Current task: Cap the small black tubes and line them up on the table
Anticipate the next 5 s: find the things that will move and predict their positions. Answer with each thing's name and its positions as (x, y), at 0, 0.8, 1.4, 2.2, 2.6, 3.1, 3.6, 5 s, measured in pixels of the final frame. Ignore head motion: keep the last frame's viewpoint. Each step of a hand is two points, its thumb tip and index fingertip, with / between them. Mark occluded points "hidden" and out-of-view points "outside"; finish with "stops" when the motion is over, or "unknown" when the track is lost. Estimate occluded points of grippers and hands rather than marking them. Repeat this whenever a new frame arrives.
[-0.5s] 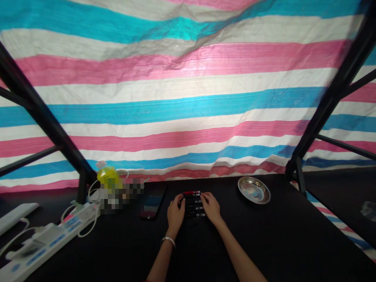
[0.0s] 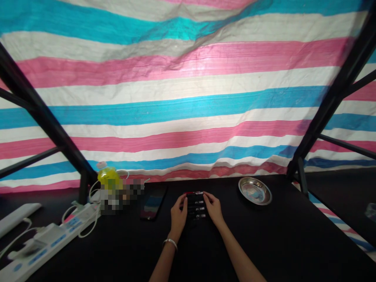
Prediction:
left hand: (187, 199)/(187, 194) (196, 195)/(197, 193) (194, 192)/(196, 190) (191, 195)/(191, 193) (188, 197)/(186, 195) (188, 198)/(188, 195) (200, 201)/(201, 194) (192, 199)/(193, 197)

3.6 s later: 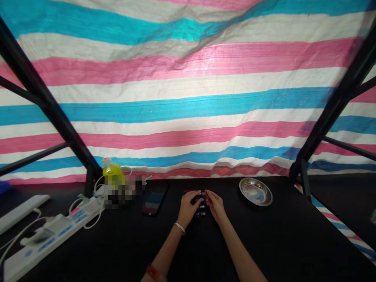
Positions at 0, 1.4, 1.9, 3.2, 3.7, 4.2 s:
red pen-like tube: (188, 191) (188, 191) (188, 191) (202, 188) stops
left hand: (201, 199)/(202, 192) (193, 197)/(193, 195) (182, 192)/(182, 189) (198, 191)/(200, 186) (198, 191)/(200, 187) (197, 187)/(197, 184)

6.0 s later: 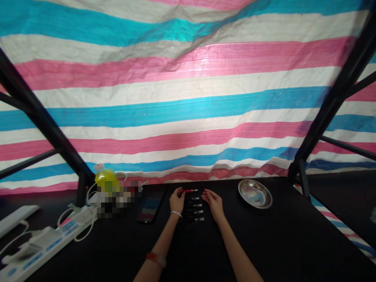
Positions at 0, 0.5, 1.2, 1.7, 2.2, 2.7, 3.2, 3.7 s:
left hand: (184, 192)/(184, 188) (197, 198)/(201, 194) (188, 197)/(190, 196) (182, 196)/(184, 195) (185, 197)/(188, 195) (182, 194)/(184, 194) (164, 219)/(170, 217) outside
right hand: (207, 192)/(206, 190) (202, 194)/(201, 193) (204, 194)/(203, 194) (203, 194)/(202, 192) (201, 196)/(199, 194) (199, 196)/(198, 194) (211, 215)/(208, 215) outside/(232, 264)

